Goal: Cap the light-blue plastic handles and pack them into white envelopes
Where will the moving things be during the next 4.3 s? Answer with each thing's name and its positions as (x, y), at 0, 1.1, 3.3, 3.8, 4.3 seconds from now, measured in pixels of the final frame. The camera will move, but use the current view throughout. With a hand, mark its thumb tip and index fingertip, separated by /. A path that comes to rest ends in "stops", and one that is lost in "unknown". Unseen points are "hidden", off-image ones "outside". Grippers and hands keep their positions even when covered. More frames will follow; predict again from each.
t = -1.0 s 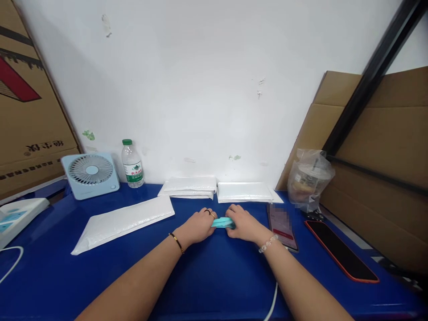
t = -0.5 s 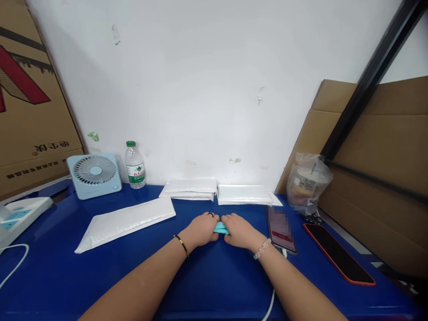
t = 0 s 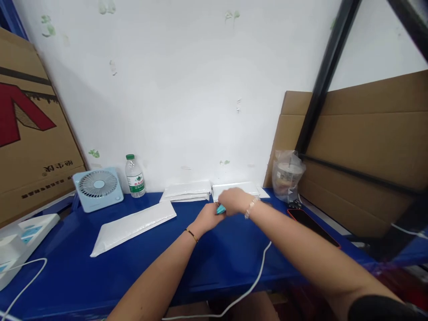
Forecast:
bundle of light-blue plastic handles: (221, 210) (229, 220) (253, 242) (249, 240) (234, 232)
white padded envelope: (134, 226) (134, 226) (216, 230) (218, 234) (220, 240)
left hand: (228, 215)/(224, 215) (234, 233)/(235, 221) (220, 219)/(220, 218) unknown
right hand: (228, 214)/(224, 207) (216, 222)/(217, 219) (232, 257)/(241, 248) (233, 247)/(238, 244) (232, 253)/(226, 223)

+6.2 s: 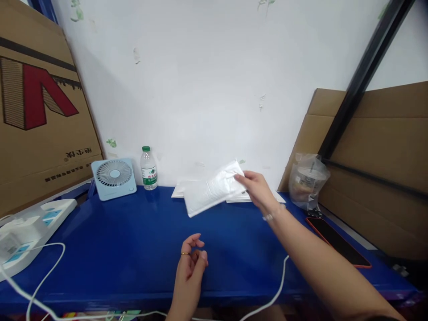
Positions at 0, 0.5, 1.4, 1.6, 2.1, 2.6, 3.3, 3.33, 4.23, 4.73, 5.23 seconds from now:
white padded envelope: (214, 190) (250, 192) (253, 193) stops
white padded envelope: hidden hidden (228, 228) (216, 221) (215, 208) (218, 189) (229, 175) (228, 174) (170, 210) (170, 217) (170, 217)
pile of light-blue plastic handles: hidden hidden hidden hidden (237, 225) (228, 226) (226, 222) (226, 222) (229, 225) (232, 224) (238, 224)
left hand: (205, 250)/(200, 237) (209, 253)/(204, 238) (207, 213)/(206, 202) (200, 202)/(193, 194) (209, 186)/(203, 180) (227, 170)/(212, 153) (238, 154)/(223, 138) (236, 153)/(221, 137) (156, 196)/(129, 195) (215, 243)/(224, 203) (231, 230)/(228, 221)
right hand: (236, 177)/(234, 182) (242, 194)/(237, 183) (239, 224)/(231, 222) (237, 214)/(229, 207) (230, 232)/(224, 215) (232, 234)/(226, 217) (228, 226)/(224, 211) (228, 225)/(225, 211) (255, 209)/(250, 205) (247, 245)/(241, 208) (239, 229)/(233, 218)

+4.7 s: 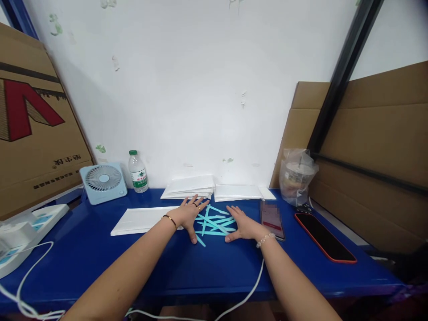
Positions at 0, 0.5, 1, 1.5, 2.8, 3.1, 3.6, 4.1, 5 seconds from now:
left hand: (196, 243)/(209, 202) (213, 229)/(212, 220) (212, 222)/(213, 220) (211, 212)/(212, 214) (209, 216)/(207, 218) (206, 213)/(205, 213) (214, 222)/(211, 222) (208, 216)/(207, 214) (209, 216)/(208, 220)
right hand: (227, 243)/(226, 206) (221, 228)/(217, 217) (224, 219)/(222, 217) (225, 210)/(224, 210) (226, 217)/(227, 215) (230, 213)/(232, 211) (228, 218)/(230, 216) (231, 215)/(231, 212) (231, 214)/(233, 213)

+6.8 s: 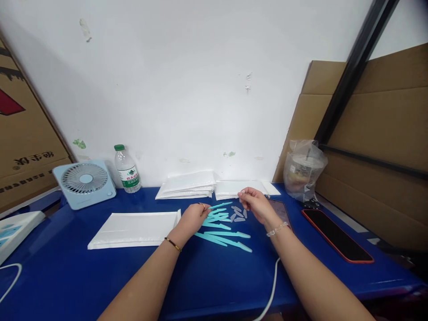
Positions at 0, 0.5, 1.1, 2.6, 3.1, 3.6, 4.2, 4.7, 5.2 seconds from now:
pile of light-blue plastic handles: (220, 228) (220, 228) (220, 228) (220, 228) (217, 218) (217, 228) (215, 235) stops
clear plastic cap: hidden hidden hidden hidden hidden hidden (230, 211) (227, 201) (228, 205)
left hand: (212, 209)/(213, 215) (219, 233)/(218, 231) (222, 239)/(221, 233) (199, 206)/(196, 205) (218, 225)/(213, 207) (220, 230)/(218, 216) (211, 212)/(210, 215) stops
right hand: (236, 196)/(240, 199) (244, 240)/(245, 235) (246, 250)/(246, 243) (236, 218)/(237, 222) (227, 224)/(223, 205) (238, 204)/(232, 198) (232, 211)/(233, 213) (235, 200)/(231, 199) (232, 202)/(231, 205)

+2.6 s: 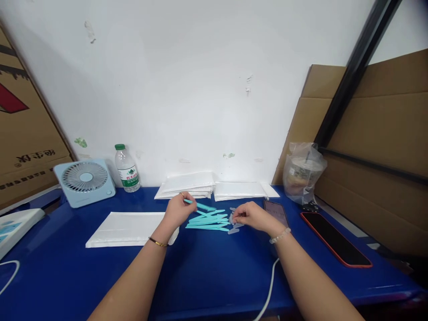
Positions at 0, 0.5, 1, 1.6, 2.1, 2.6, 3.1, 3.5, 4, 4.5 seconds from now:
pile of light-blue plastic handles: (210, 220) (215, 218) (216, 228) (211, 234) stops
light-blue plastic handle: hidden hidden hidden (211, 211) (211, 209) (212, 211) (214, 211) (216, 208) (221, 220) (221, 220)
clear plastic cap: hidden hidden hidden (229, 212) (226, 202) (226, 206) (224, 207) (227, 207) hidden hidden
left hand: (198, 206)/(195, 205) (216, 226)/(212, 208) (218, 231)/(217, 217) (209, 213)/(208, 216) (208, 209)/(208, 211) (209, 211)/(209, 213) (209, 210)/(209, 213) (211, 212)/(213, 205) (214, 231)/(213, 231) (209, 217)/(209, 220)
right hand: (235, 219)/(235, 224) (225, 225)/(221, 206) (236, 205)/(231, 199) (231, 212)/(232, 214) (233, 201)/(230, 200) (231, 203)/(229, 206) (227, 204)/(227, 207) (230, 207)/(230, 209) (238, 222)/(238, 222) (238, 214)/(235, 214)

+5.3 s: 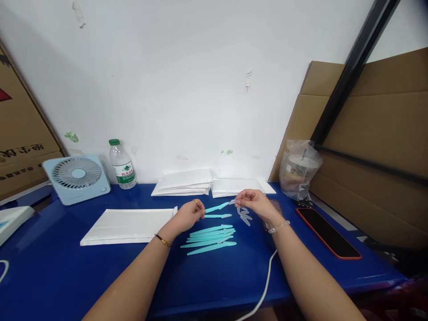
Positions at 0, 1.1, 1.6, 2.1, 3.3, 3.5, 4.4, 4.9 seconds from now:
light-blue plastic handle: hidden hidden (215, 227) (218, 218) (222, 222) (222, 222) (222, 222) hidden
left hand: (205, 212)/(204, 213) (211, 225)/(209, 219) (211, 226)/(208, 229) (208, 218)/(208, 220) (209, 221)/(208, 227) (209, 219)/(207, 225) (213, 233)/(211, 233) (207, 213)/(207, 217)
right hand: (238, 201)/(238, 201) (248, 223)/(246, 223) (247, 220)/(243, 220) (236, 218)/(233, 221) (240, 211)/(236, 213) (235, 215)/(232, 216) (237, 208)/(238, 208) (236, 208)/(234, 208)

